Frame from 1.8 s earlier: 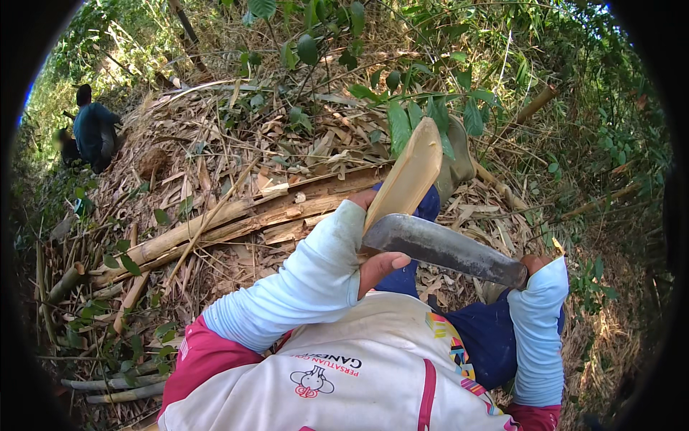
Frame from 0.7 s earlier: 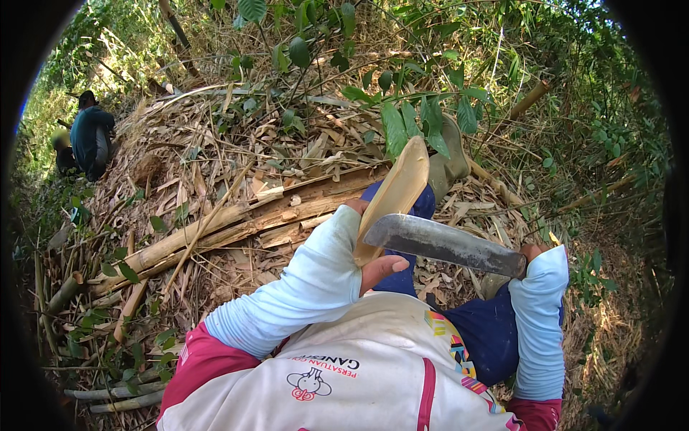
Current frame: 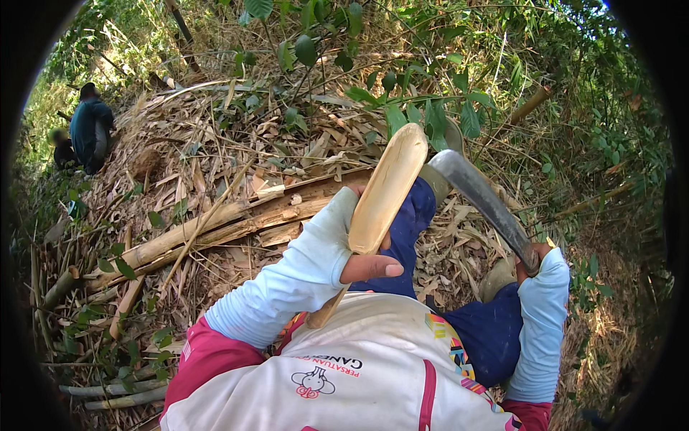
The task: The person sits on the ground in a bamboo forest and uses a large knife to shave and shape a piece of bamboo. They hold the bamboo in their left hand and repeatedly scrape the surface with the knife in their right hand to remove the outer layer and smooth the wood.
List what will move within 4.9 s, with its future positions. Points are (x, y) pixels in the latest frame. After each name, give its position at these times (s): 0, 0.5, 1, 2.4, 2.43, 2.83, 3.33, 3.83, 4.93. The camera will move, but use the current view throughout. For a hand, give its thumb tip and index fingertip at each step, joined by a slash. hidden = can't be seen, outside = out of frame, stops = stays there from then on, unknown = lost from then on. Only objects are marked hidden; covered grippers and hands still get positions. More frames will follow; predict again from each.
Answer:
carved bamboo scoop: (379, 210) (381, 202) (388, 201) (387, 199) (387, 199) (391, 196) (385, 201) (388, 196) (390, 202)
large knife with wooden handle: (491, 208) (447, 259) (449, 258) (454, 246) (454, 246) (459, 242) (448, 249) (449, 243) (449, 249)
left hand: (402, 275)/(378, 203) (405, 279)/(374, 184) (395, 272)/(379, 188) (400, 247)/(383, 207) (401, 246)/(384, 208) (403, 243)/(391, 204) (405, 259)/(389, 180) (404, 251)/(387, 186) (392, 262)/(388, 187)
right hand: (523, 260)/(531, 254) (508, 283)/(511, 265) (508, 284)/(511, 265) (511, 278)/(515, 263) (511, 277)/(516, 263) (516, 275)/(519, 261) (511, 279)/(511, 261) stops

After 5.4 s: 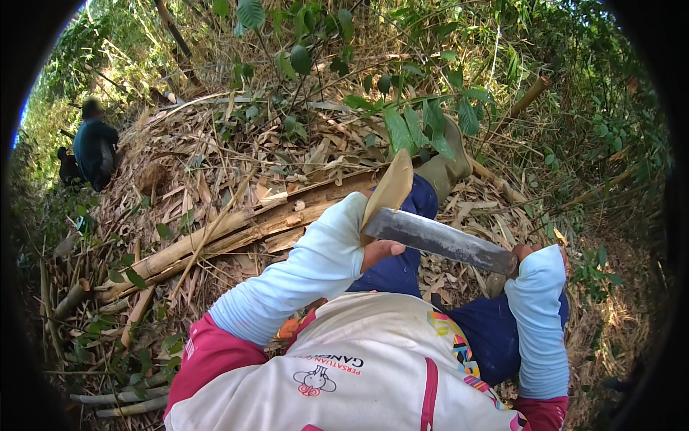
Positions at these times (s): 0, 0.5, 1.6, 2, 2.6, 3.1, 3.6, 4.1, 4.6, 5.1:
carved bamboo scoop: (384, 199) (385, 201) (382, 200) (384, 203) (379, 203) (367, 203) (384, 205) (389, 204) (390, 199) (373, 214)
large knife with wooden handle: (451, 242) (452, 244) (452, 239) (453, 243) (453, 239) (453, 242) (452, 249) (452, 250) (455, 241) (517, 184)
left hand: (398, 254)/(380, 205) (397, 250)/(377, 209) (401, 246)/(381, 203) (398, 252)/(381, 207) (400, 251)/(372, 214) (409, 262)/(370, 179) (407, 271)/(383, 183) (405, 263)/(388, 188) (402, 249)/(379, 208) (403, 237)/(373, 204)
right hand: (514, 273)/(517, 259) (517, 269)/(518, 256) (516, 268)/(520, 259) (516, 270)/(519, 256) (517, 271)/(519, 255) (519, 265)/(520, 252) (515, 274)/(516, 256) (512, 268)/(516, 255) (517, 266)/(520, 256) (533, 250)/(543, 234)

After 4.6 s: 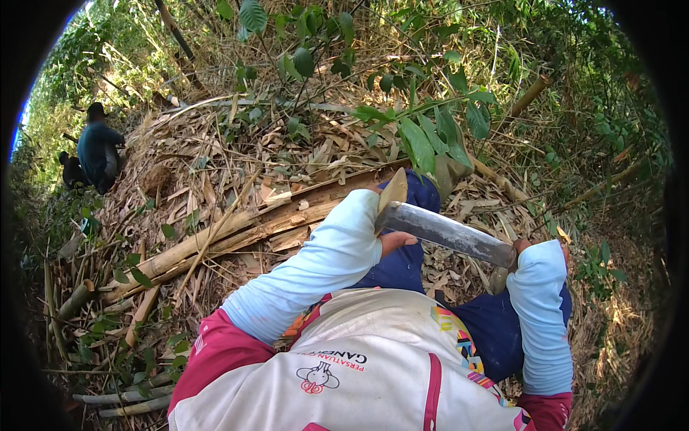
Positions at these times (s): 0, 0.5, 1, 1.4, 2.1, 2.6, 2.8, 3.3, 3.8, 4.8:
carved bamboo scoop: (391, 195) (375, 210) (379, 183) (347, 200) (363, 166) (384, 183) (393, 194) (407, 207) (406, 207) (401, 180)
large knife with wooden handle: (456, 236) (516, 179) (542, 197) (557, 149) (580, 173) (568, 161) (565, 163) (559, 181) (563, 179) (495, 169)
left hand: (404, 244)/(380, 204) (404, 232)/(374, 201) (406, 183)/(396, 173) (343, 145)/(349, 140) (416, 169)/(416, 171) (426, 194)/(425, 194) (429, 205)/(428, 205) (409, 230)/(402, 221) (416, 227)/(409, 222) (417, 218)/(408, 180)
right hand: (518, 260)/(521, 250) (534, 244)/(544, 228) (538, 231)/(530, 224) (523, 210)/(533, 194) (537, 221)/(541, 232) (524, 223)/(533, 229) (523, 227)/(531, 230) (530, 234)/(540, 220) (548, 228)/(559, 204) (513, 220)/(525, 210)

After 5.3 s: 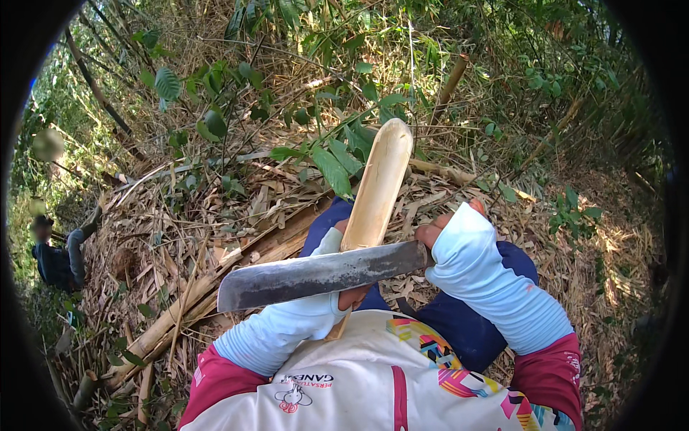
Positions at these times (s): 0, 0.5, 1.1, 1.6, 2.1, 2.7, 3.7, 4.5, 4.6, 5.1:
carved bamboo scoop: (369, 215) (387, 211) (389, 214) (400, 208) (407, 199) (410, 206) (388, 218) (385, 222) (388, 221) (394, 219)
large knife with wooden handle: (344, 269) (351, 259) (353, 256) (360, 239) (368, 229) (367, 242) (361, 268) (354, 273) (356, 266) (358, 258)
left hand: (360, 248)/(366, 224) (385, 280)/(382, 245) (383, 288)/(379, 249) (386, 293)/(386, 246) (387, 294)/(382, 242) (386, 301)/(383, 247) (378, 294)/(375, 254) (381, 302)/(381, 258) stops
right hand: (424, 253)/(421, 238) (436, 249)/(434, 235) (442, 247)/(443, 230) (449, 241)/(451, 222) (454, 239)/(459, 217) (460, 233)/(464, 221) (451, 239)/(451, 231) (444, 244)/(446, 238) (447, 240)/(449, 233) (453, 241)/(455, 225)

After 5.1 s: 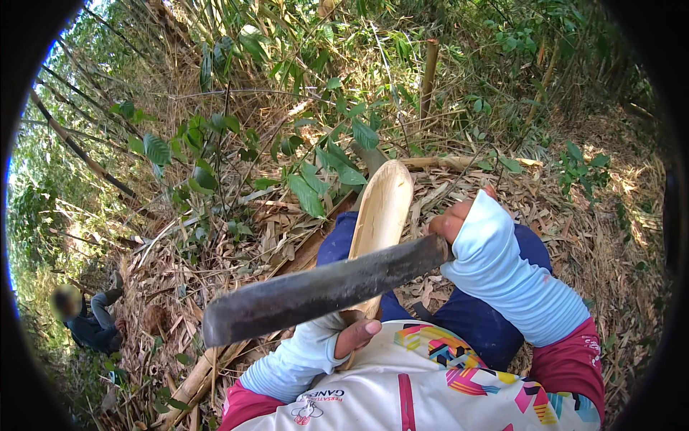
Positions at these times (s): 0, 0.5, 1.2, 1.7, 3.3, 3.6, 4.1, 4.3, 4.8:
carved bamboo scoop: (376, 237) (377, 261) (325, 236) (291, 243) (291, 247) (291, 244) (294, 258) (317, 261) (385, 249)
large knife with wooden handle: (348, 282) (354, 214) (390, 276) (407, 251) (416, 227) (416, 223) (488, 118) (478, 124) (436, 107)
left hand: (378, 324)/(371, 277) (383, 327)/(372, 277) (339, 299)/(335, 259) (304, 307)/(296, 265) (303, 317)/(296, 273) (302, 315)/(299, 264) (298, 315)/(308, 278) (318, 311)/(331, 277) (382, 293)/(378, 251)
right hand: (441, 245)/(439, 229) (444, 222)/(452, 207) (470, 241)/(471, 226) (481, 232)/(478, 217) (484, 233)/(482, 210) (485, 229)/(481, 214) (472, 199)/(481, 194) (456, 205)/(464, 197) (414, 210)/(428, 208)

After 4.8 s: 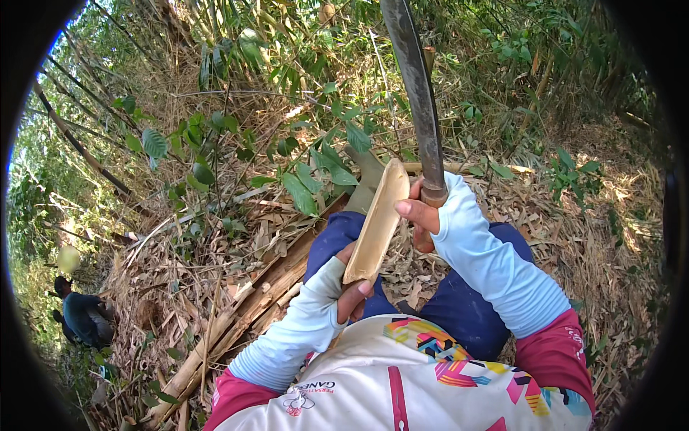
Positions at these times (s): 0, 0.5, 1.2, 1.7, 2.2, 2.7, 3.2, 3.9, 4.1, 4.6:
carved bamboo scoop: (372, 239) (368, 244) (309, 235) (251, 231) (240, 237) (248, 227) (271, 211) (290, 246) (262, 238) (252, 266)
large knife with wooden handle: (422, 108) (480, 102) (384, 169) (354, 250) (337, 270) (340, 272) (334, 264) (347, 252) (340, 280) (335, 303)
left hand: (369, 281)/(366, 242) (367, 286)/(369, 251) (331, 271)/(320, 231) (283, 275)/(243, 213) (250, 296)/(222, 222) (252, 290)/(242, 226) (283, 267)/(282, 227) (276, 257)/(281, 217) (273, 278)/(253, 220) (273, 296)/(231, 239)
right hand: (399, 202)/(413, 202) (440, 174)/(450, 180) (418, 239)/(435, 225) (416, 285)/(419, 254) (419, 304)/(385, 278) (411, 313)/(381, 284) (398, 319)/(373, 282) (411, 318)/(396, 278) (406, 329)/(384, 295) (402, 341)/(377, 309)

